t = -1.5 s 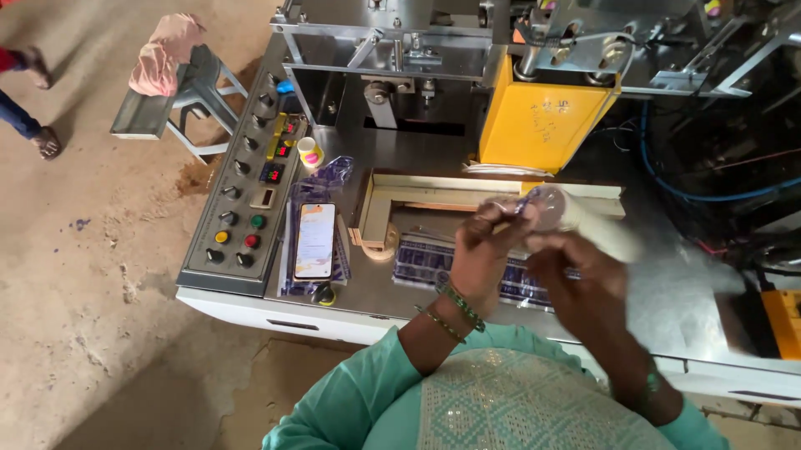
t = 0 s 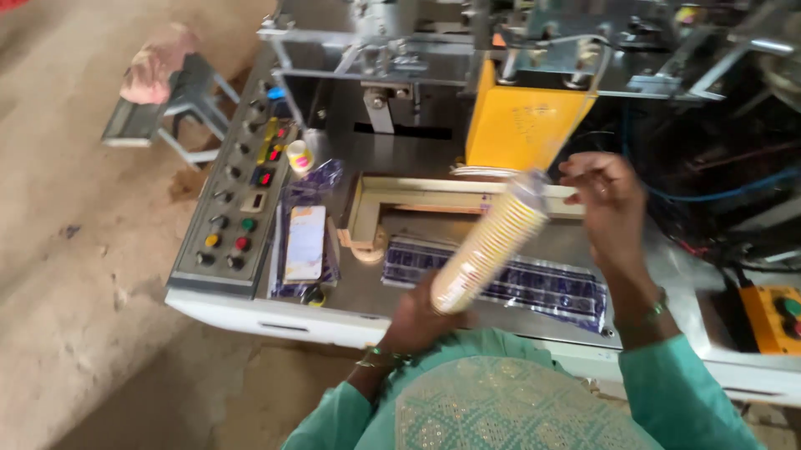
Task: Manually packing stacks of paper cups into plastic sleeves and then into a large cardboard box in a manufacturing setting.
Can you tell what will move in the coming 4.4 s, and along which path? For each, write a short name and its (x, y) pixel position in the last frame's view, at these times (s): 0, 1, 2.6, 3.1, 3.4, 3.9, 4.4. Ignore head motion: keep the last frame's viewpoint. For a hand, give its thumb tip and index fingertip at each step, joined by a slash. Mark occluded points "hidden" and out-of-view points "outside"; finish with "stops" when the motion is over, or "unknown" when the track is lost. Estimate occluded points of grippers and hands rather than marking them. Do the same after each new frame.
sleeved stack of paper cups: (491, 244) outside hidden hidden hidden hidden hidden
long stack of yellow paper cups: hidden hidden outside outside outside (722, 69) (506, 159)
left hand: (468, 318)/(448, 276) outside unknown
right hand: (573, 176)/(579, 168) (425, 159)/(425, 152) outside outside unknown

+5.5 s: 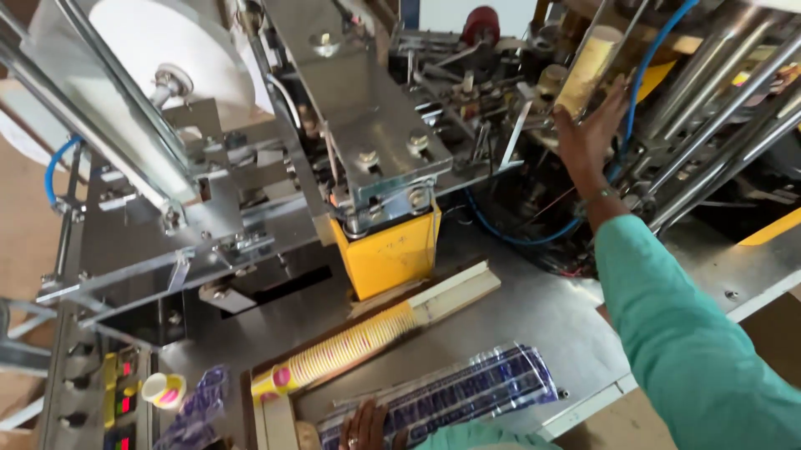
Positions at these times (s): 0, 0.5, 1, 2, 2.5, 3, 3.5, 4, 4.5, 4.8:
short stack of yellow paper cups: (587, 72) outside outside (435, 298) (432, 303) (426, 302) (452, 294) stops
clear plastic sleeve with purple print: (444, 395) (444, 395) (444, 395) (444, 395) (444, 395) (444, 395) (441, 403) (442, 405) (441, 411) (441, 413)
right hand: (557, 111)/(612, 80) (575, 47)/outside (640, 55)/outside (439, 319)/(444, 310) (435, 320)/(432, 290) (400, 333)/(392, 305) (494, 405)/(485, 374) (478, 432)/(474, 387) (502, 390)/(494, 374) (501, 386)/(494, 372)

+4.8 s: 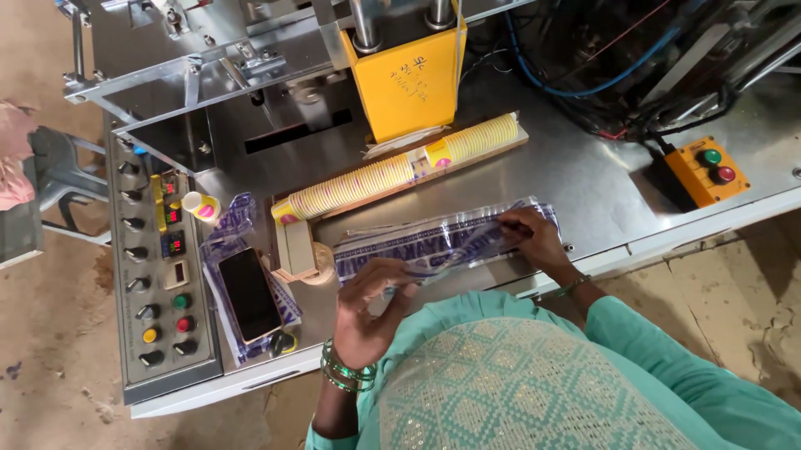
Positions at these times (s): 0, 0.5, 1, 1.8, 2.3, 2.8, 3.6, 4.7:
long stack of yellow paper cups: (347, 190) (347, 190) (347, 190) (347, 190) (347, 190) (347, 187) (426, 231) (447, 280)
clear plastic sleeve with purple print: (444, 247) (412, 278) (401, 286) (427, 274) (426, 270) (367, 234) (379, 236) (388, 200)
left hand: (409, 287)/(406, 278) (347, 274)/(337, 264) (389, 294)/(386, 272) (420, 270)/(403, 275) (411, 254)/(409, 245) (328, 202)/(328, 211) (372, 192)/(370, 177) (401, 188)/(408, 168)
right hand: (506, 232)/(501, 218) (502, 225)/(500, 216) (414, 268)/(397, 241) (436, 257)/(445, 249) (425, 259)/(430, 257) (389, 217)/(399, 217) (382, 198)/(382, 146) (406, 222)/(397, 184)

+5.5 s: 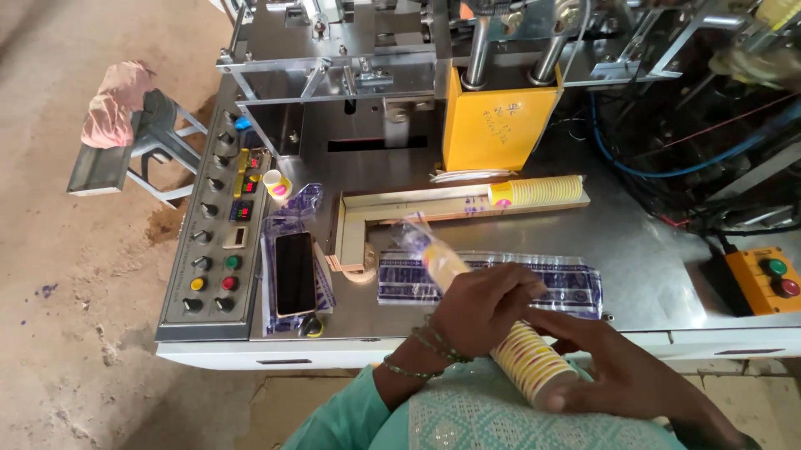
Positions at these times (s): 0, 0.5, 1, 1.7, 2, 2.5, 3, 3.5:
long stack of yellow paper cups: (498, 328) (484, 248) (506, 281) (660, 285) (540, 238) (491, 277) (502, 289) (519, 300)
clear plastic sleeve with purple print: (469, 294) (484, 248) (515, 275) (639, 286) (527, 227) (490, 258) (505, 281) (524, 293)
left hand: (534, 293)/(533, 284) (573, 358)/(590, 344) (538, 274)/(528, 236) (492, 226)/(504, 221) (509, 228)/(513, 217) (501, 253)/(509, 226) (505, 277)/(512, 278) (524, 291)/(532, 284)
right hand: (546, 370)/(530, 309) (518, 284)/(521, 260) (546, 304)/(541, 313) (513, 283)/(505, 271) (549, 243)/(541, 236) (579, 227)/(567, 223) (536, 266)/(530, 243) (566, 253)/(557, 246)

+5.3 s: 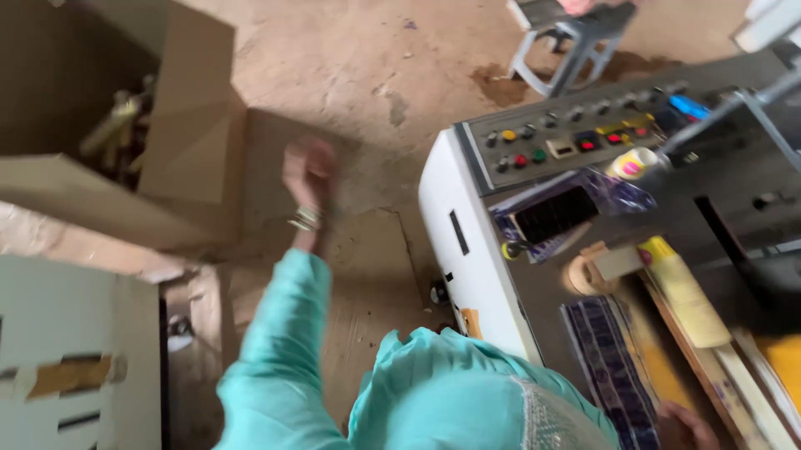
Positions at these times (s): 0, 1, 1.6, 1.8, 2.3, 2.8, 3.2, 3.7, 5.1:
clear plastic sleeve with purple print: (611, 369) (617, 431) (621, 426) (620, 422) (637, 433) (630, 438) (623, 433) (623, 428) (653, 449)
left hand: (297, 152)/(306, 150) (620, 392)/(627, 391) (633, 388)/(644, 385) (636, 355)/(647, 356) (668, 320)/(647, 311) (658, 326)/(646, 315) (647, 316)/(630, 314) (638, 313)/(646, 311) outside/(696, 440)
right hand: (651, 424)/(658, 420) outside outside outside outside outside outside outside outside

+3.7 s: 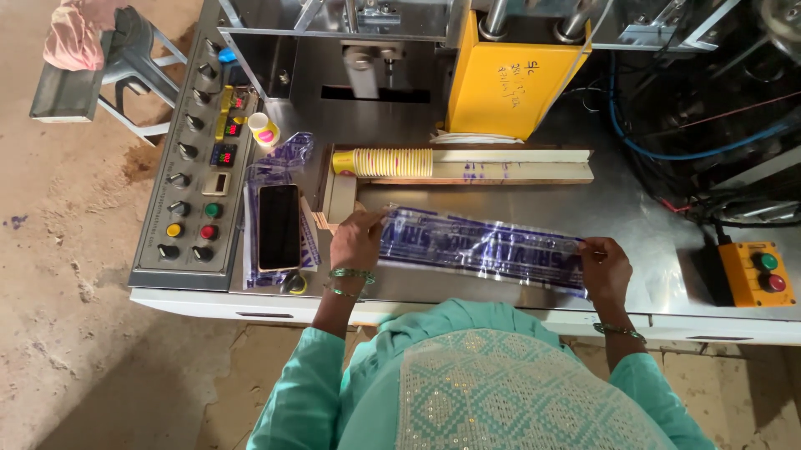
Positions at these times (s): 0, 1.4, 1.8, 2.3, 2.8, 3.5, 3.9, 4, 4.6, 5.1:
clear plastic sleeve with purple print: (482, 247) (492, 253) (490, 253) (474, 258) (487, 281) (543, 263) (608, 243) (621, 247) (607, 277) (498, 255)
left hand: (382, 222)/(384, 214) (499, 265)/(473, 263) (498, 252)/(471, 252) (478, 220)/(479, 216) (498, 205)/(511, 210) (591, 146)/(614, 157) (684, 106)/(718, 127) (703, 99)/(741, 120) (687, 94)/(737, 122) (547, 56)/(604, 75)
right hand: (583, 245)/(587, 244) (507, 252)/(510, 254) (516, 256)/(514, 264) (479, 294)/(488, 298) (482, 297)/(473, 278) (502, 279)/(501, 275) (494, 284)/(501, 272) (494, 278)/(497, 273) (538, 252)/(542, 242) (558, 255)/(564, 244)

